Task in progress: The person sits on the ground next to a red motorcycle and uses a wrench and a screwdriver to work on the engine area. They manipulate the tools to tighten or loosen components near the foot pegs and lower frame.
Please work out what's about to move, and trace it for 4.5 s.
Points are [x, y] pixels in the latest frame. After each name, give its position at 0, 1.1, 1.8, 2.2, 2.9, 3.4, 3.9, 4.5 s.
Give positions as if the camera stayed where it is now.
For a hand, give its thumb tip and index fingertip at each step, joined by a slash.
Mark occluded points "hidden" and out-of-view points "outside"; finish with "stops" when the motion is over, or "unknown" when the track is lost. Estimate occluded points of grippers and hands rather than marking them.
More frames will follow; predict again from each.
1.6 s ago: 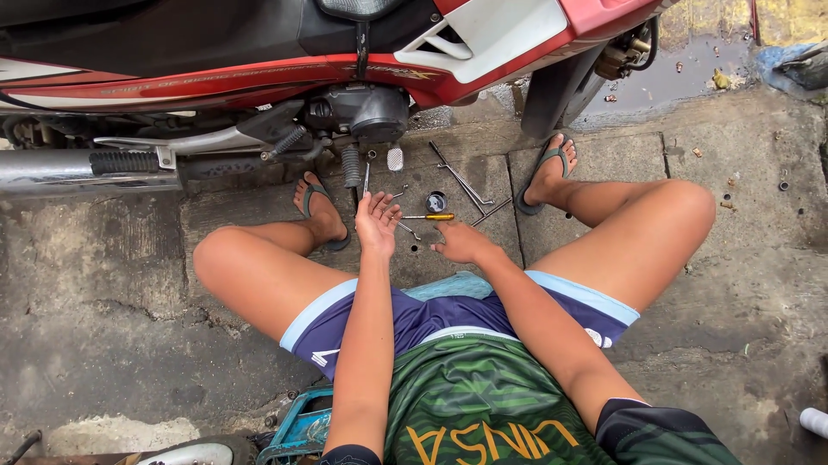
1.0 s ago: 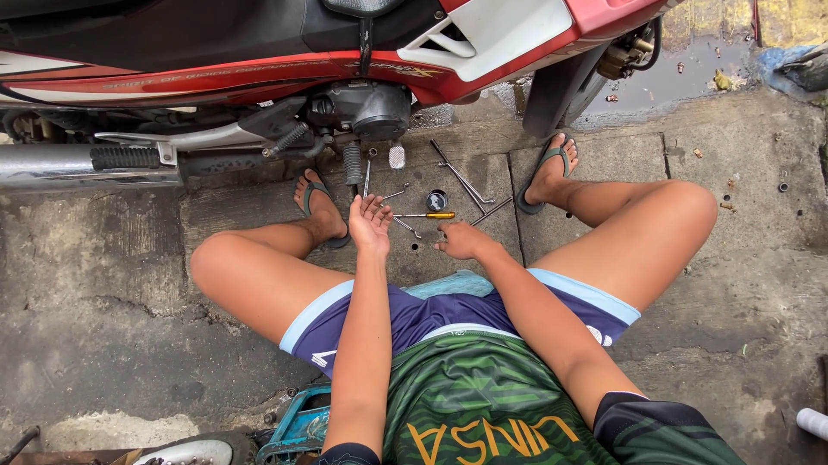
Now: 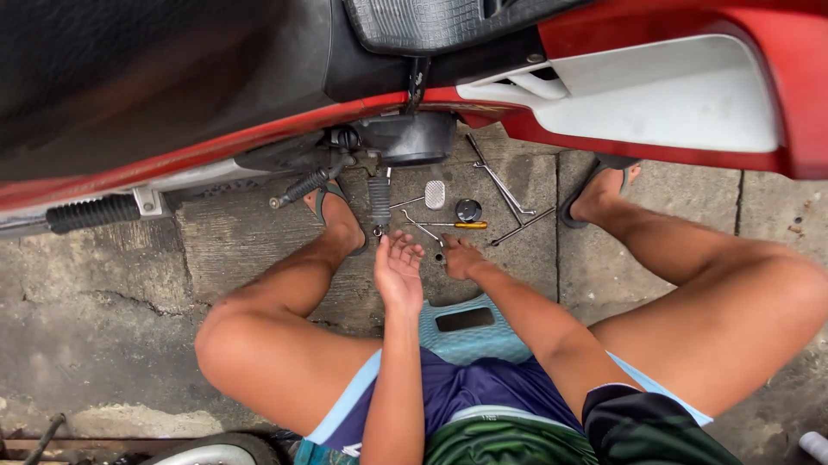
yellow-handled screwdriver: [454, 225] hidden [470, 320] [433, 273] [402, 203] [404, 197] [405, 191] [401, 190]
left hand: [384, 239]/[398, 234] [411, 236]/[417, 230] [471, 282]/[470, 276] [413, 226]/[412, 218] [398, 174]/[398, 155] [402, 167]/[403, 146] [404, 165]/[404, 149] [398, 174]/[400, 163]
right hand: [443, 266]/[444, 251] [458, 250]/[450, 248] [470, 300]/[462, 301] [445, 313]/[432, 300] [403, 228]/[392, 233] [407, 224]/[393, 229] [408, 218]/[395, 220] [409, 206]/[390, 197]

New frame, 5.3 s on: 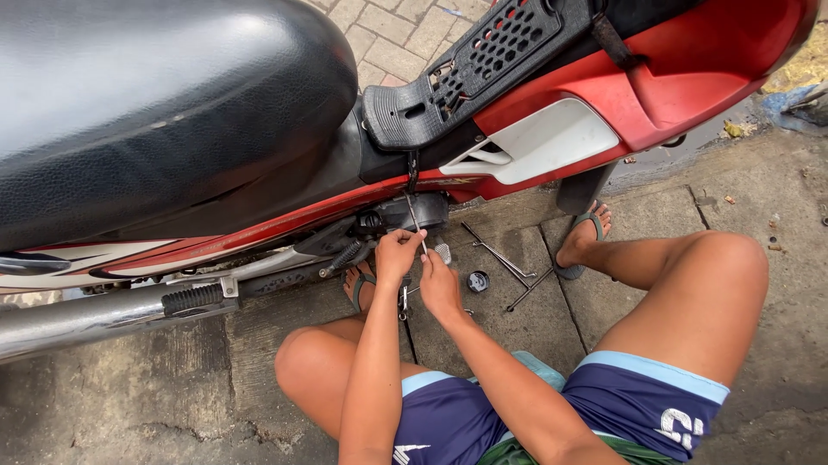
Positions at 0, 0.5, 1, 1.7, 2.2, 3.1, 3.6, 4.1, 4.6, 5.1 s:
left hand: [423, 233]/[419, 238] [422, 231]/[420, 237] [436, 246]/[426, 244] [432, 255]/[427, 258] [432, 262]/[423, 264] [436, 265]/[422, 253] [437, 270]/[426, 273] [435, 264]/[431, 271] [434, 268]/[421, 274] [433, 263]/[429, 273]
right hand: [427, 257]/[423, 253] [439, 268]/[432, 272] [435, 293]/[442, 275] [434, 301]/[434, 288] [426, 304]/[437, 287] [433, 300]/[439, 293] [425, 306]/[442, 297] [437, 295]/[427, 296] [422, 306]/[434, 297] [430, 300]/[425, 297]

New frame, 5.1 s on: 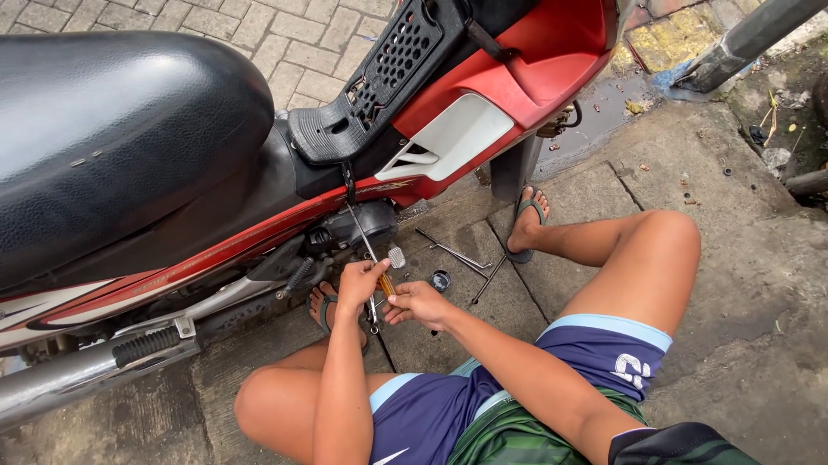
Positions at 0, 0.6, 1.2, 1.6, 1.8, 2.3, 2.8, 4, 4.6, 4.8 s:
right hand: [388, 297]/[385, 297] [391, 298]/[409, 285] [388, 291]/[389, 289] stops

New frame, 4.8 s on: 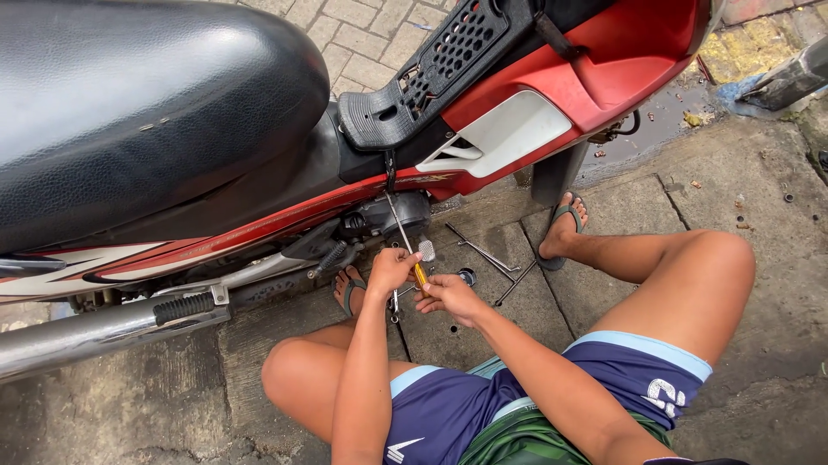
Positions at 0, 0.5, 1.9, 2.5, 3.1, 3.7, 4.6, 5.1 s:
left hand: [419, 255]/[416, 264] [425, 255]/[417, 265] [412, 255]/[412, 254] [410, 261]/[407, 252] [414, 264]/[403, 257] [411, 254]/[406, 243] [386, 197]/[386, 201] [383, 197]/[387, 198]
right hand: [424, 285]/[416, 286] [417, 291]/[437, 279] [415, 296]/[414, 285] [412, 299]/[409, 289] [407, 301]/[417, 285] [410, 298]/[413, 292] [414, 290]/[409, 291] [409, 295]/[412, 289]

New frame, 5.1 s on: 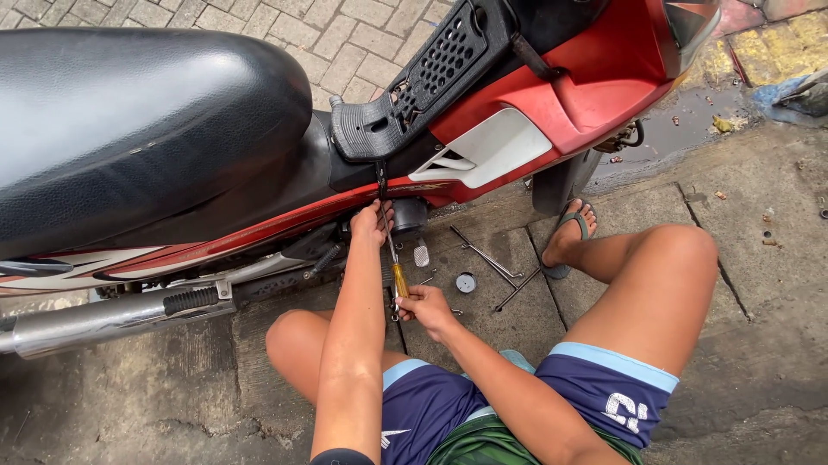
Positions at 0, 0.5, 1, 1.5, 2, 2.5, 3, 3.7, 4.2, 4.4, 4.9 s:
right hand: [395, 300]/[400, 293] [394, 301]/[404, 293] [403, 294]/[400, 291] [406, 282]/[400, 285] [405, 277]/[406, 280] [398, 276]/[408, 275] [392, 280]/[404, 274] [400, 272]/[400, 275] stops

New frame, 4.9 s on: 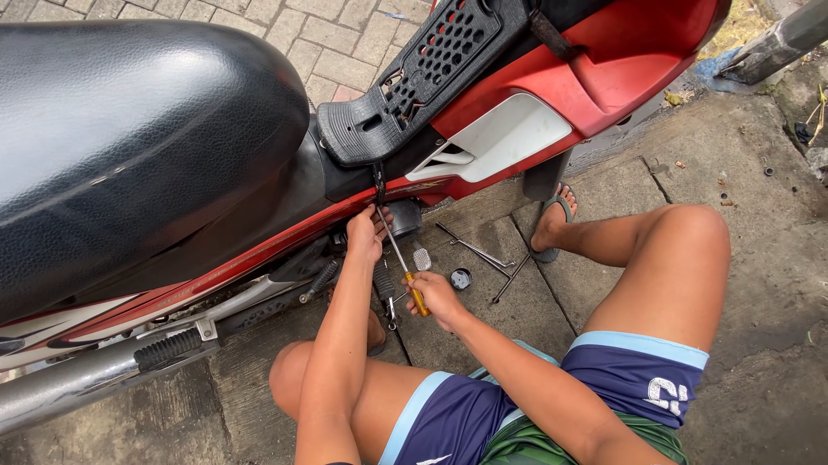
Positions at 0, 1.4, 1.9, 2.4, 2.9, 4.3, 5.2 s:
yellow-handled screwdriver: [402, 262] [404, 261] [416, 271] [486, 260] [472, 269] [474, 268] [509, 265]
small silver screw: hidden [379, 208] [385, 220] [412, 261] [453, 303] [460, 305] [446, 287]
left hand: [374, 205]/[379, 206] [373, 208]/[386, 205] [380, 216]/[390, 217] [416, 262]/[412, 256] [455, 308]/[453, 303] [462, 303]/[456, 296] [450, 284]/[452, 279]
right hand: [410, 282]/[404, 283] [410, 284]/[413, 282] [425, 294]/[425, 294] [480, 283]/[482, 288] [467, 303]/[469, 296] [472, 307]/[472, 301] [492, 282]/[497, 285]

